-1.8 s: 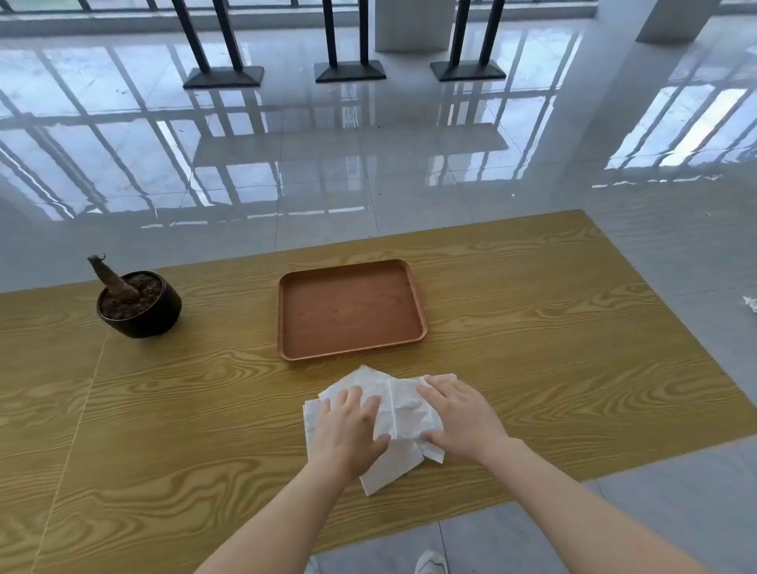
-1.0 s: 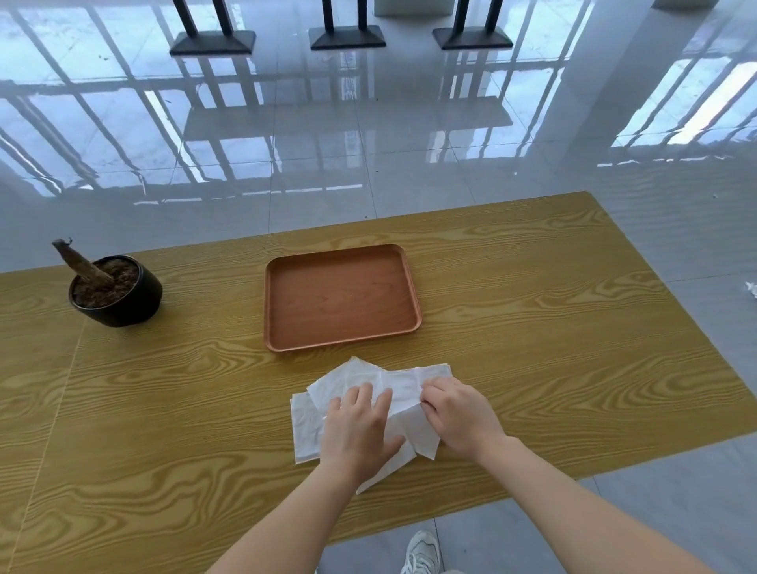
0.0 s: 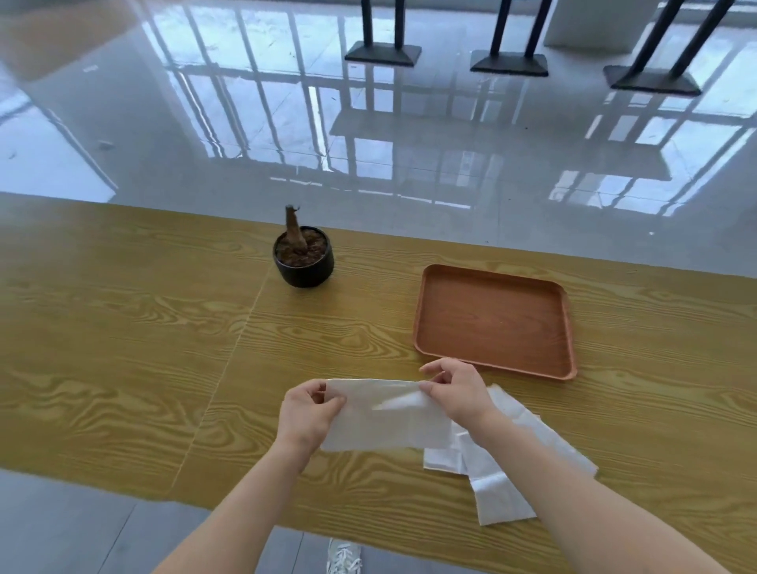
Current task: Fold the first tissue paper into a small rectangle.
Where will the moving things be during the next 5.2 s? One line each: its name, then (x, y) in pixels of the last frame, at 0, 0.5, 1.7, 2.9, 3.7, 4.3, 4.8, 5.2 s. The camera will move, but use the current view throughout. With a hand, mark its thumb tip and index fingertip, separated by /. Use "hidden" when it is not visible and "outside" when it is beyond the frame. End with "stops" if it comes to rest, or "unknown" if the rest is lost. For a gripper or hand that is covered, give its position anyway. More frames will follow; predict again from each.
white tissue paper: (383, 414) (363, 406) (350, 403) (366, 411) (365, 410) (362, 420) (358, 428) (358, 433)
left hand: (341, 402)/(342, 396) (314, 398)/(303, 374) (327, 455)/(317, 425) (353, 469)/(349, 440) (353, 473)/(350, 439) (333, 418)/(327, 409) (331, 428)/(333, 425) (334, 438)/(337, 439)
right hand: (419, 384)/(420, 376) (396, 393)/(412, 361) (392, 425)/(379, 406) (391, 403)/(392, 393) (384, 380)/(387, 381) (383, 408)/(375, 407) (383, 435)/(375, 437) (387, 448)/(379, 445)

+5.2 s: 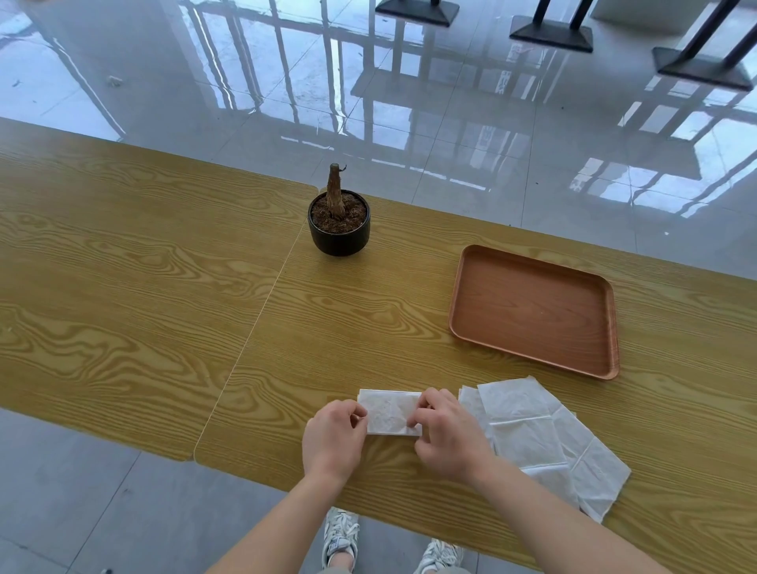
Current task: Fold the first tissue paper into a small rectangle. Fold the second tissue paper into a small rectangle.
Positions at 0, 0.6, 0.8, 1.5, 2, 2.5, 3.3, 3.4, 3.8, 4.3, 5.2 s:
white tissue paper: (389, 412) (393, 412) (392, 412) (395, 397) (409, 370) (408, 337) stops
white tissue paper: (530, 457) (530, 457) (530, 457) (530, 457) (530, 457) (530, 457) (530, 457) (530, 457) (530, 457) (673, 469) (671, 409)
left hand: (364, 415)/(367, 416) (376, 443)/(371, 415) (378, 434)/(371, 419) (386, 421)/(377, 443) (395, 388)/(393, 397) (387, 357)/(391, 364) (414, 382)/(416, 369) (437, 404)/(441, 390) (501, 434)/(497, 417) (497, 424)/(495, 404) (479, 388)/(476, 390)
right hand: (419, 430)/(410, 426) (413, 404)/(410, 390) (412, 396)/(410, 388) (425, 409)/(421, 406) (419, 398)/(422, 401) (422, 360)/(423, 361) (468, 386)/(468, 382) (505, 410)/(503, 407) (550, 452)/(570, 446) (556, 460)/(563, 460) (555, 407)/(551, 405)

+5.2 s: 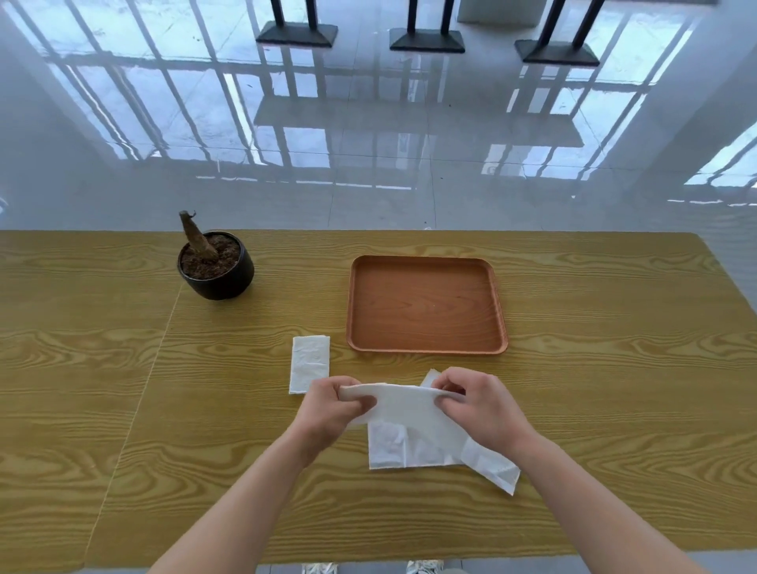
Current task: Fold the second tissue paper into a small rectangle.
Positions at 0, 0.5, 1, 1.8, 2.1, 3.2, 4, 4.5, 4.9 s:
white tissue paper: (405, 408) (296, 456) (286, 465) (263, 469) (272, 450) (277, 464) (280, 468) (283, 483) (284, 485)
left hand: (373, 399)/(370, 402) (262, 446)/(261, 438) (265, 476)/(264, 457) (260, 503)/(258, 472) (288, 497)/(281, 475) (285, 524)/(288, 501) (286, 512)/(281, 484) (268, 495)/(270, 490) (273, 528)/(274, 527)
right hand: (440, 399)/(435, 399) (342, 423)/(340, 414) (348, 433)/(353, 410) (325, 460)/(311, 456) (326, 474)/(324, 462) (324, 458)/(319, 453) (315, 416)/(312, 418) (323, 450)/(317, 453) (337, 466)/(330, 472)

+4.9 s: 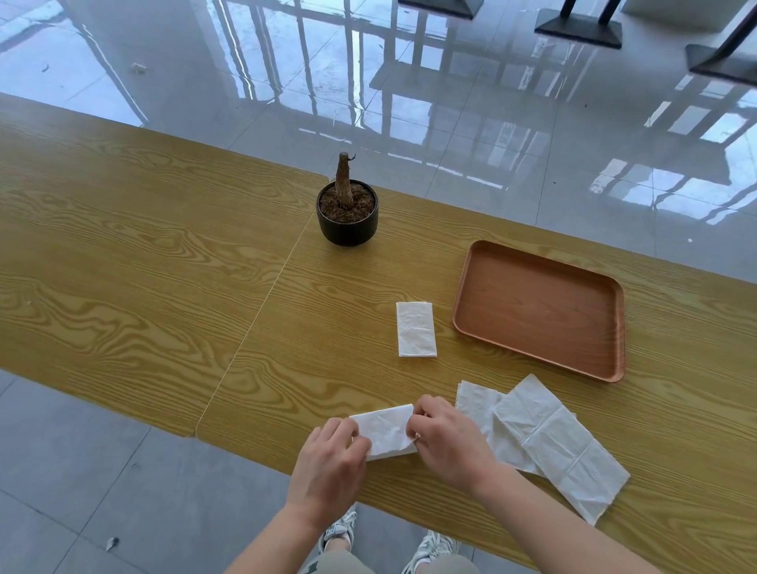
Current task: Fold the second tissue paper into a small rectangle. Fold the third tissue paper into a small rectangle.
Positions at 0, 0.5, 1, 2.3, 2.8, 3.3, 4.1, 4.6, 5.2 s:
white tissue paper: (386, 431) (388, 431) (385, 433) (393, 401) (413, 376) (414, 326) stops
left hand: (352, 464)/(355, 463) (376, 468)/(386, 441) (380, 490)/(386, 442) (385, 435)/(378, 445) (403, 406)/(406, 415) (408, 350)/(409, 360) (406, 343)/(405, 349) (397, 341)/(389, 333) (390, 341)/(386, 339)
right hand: (421, 432)/(412, 434) (409, 437)/(407, 436) (406, 424)/(395, 412) (417, 410)/(423, 411) (429, 398)/(436, 402) (431, 341)/(435, 345) (432, 338)/(435, 344) (435, 339)/(434, 341) (434, 348)/(434, 342)

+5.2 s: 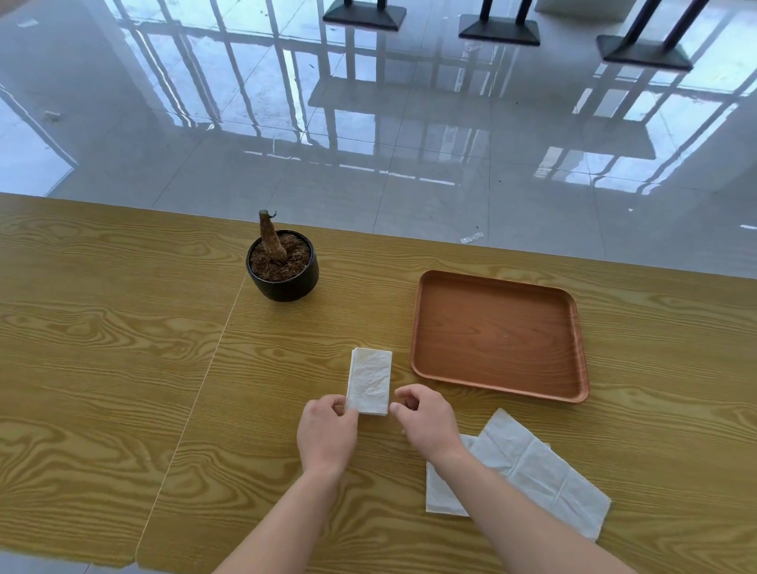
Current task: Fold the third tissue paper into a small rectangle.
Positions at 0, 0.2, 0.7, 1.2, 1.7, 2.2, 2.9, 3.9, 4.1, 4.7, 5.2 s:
white tissue paper: (448, 488) (448, 488) (448, 488) (448, 488) (448, 488) (462, 481) (430, 480) (454, 481) (455, 479) (461, 480) (459, 475)
white tissue paper: (539, 475) (539, 475) (539, 475) (539, 484) (583, 494) (600, 505) stops
left hand: (349, 403)/(345, 400) (353, 425)/(351, 407) (446, 475)/(436, 440) (464, 507)/(463, 481) (449, 528)/(447, 507) (395, 522)/(402, 519) (393, 478)/(396, 473) (437, 512)/(438, 469) (458, 560)/(458, 511) outside/(463, 525) (461, 540)/(464, 549)
right hand: (397, 404)/(396, 395) (455, 423)/(452, 417) (568, 488)/(585, 463) (573, 498)/(581, 493) (634, 521)/(629, 496) (528, 521)/(520, 491) (483, 496)/(477, 498) (506, 519)/(499, 484) (506, 512)/(501, 484) (515, 523)/(510, 530) (516, 544)/(501, 507)

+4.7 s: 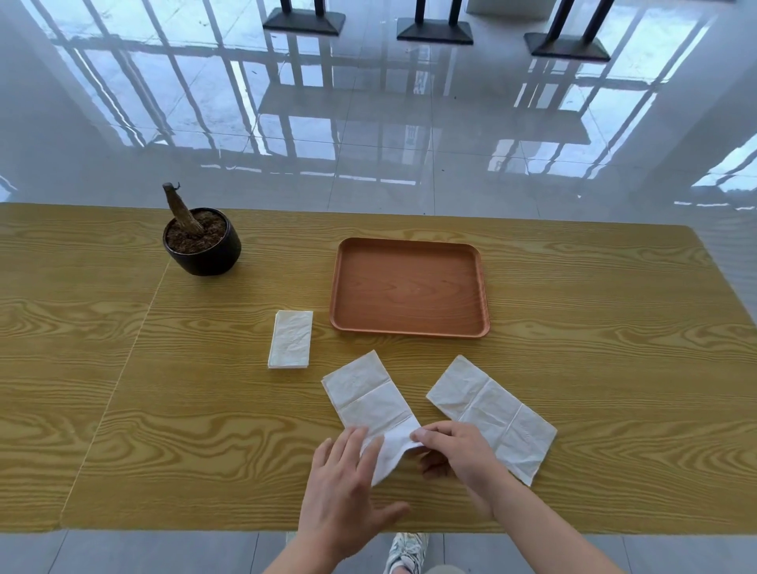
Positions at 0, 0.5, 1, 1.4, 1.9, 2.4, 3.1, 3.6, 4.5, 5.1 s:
white tissue paper: (376, 414) (374, 411) (369, 415) (368, 416) (367, 414) (368, 421) (368, 422) (365, 422) (362, 445) (363, 443)
left hand: (400, 512)/(376, 450) (370, 460)/(372, 467) (358, 437)/(352, 415) (350, 441)/(342, 417) (353, 480)/(359, 468) (354, 470)/(352, 459) (348, 390)/(335, 373) (349, 385)/(348, 387) (333, 483)/(332, 481) (317, 469)/(323, 471)
right hand: (414, 435)/(410, 443) (418, 457)/(406, 428) (400, 423)/(408, 434) (396, 412)/(400, 418) (402, 435)/(408, 435) (394, 443)/(389, 428) (398, 382)/(397, 385) (398, 391)/(393, 391) (399, 445)/(396, 445) (383, 464)/(386, 466)

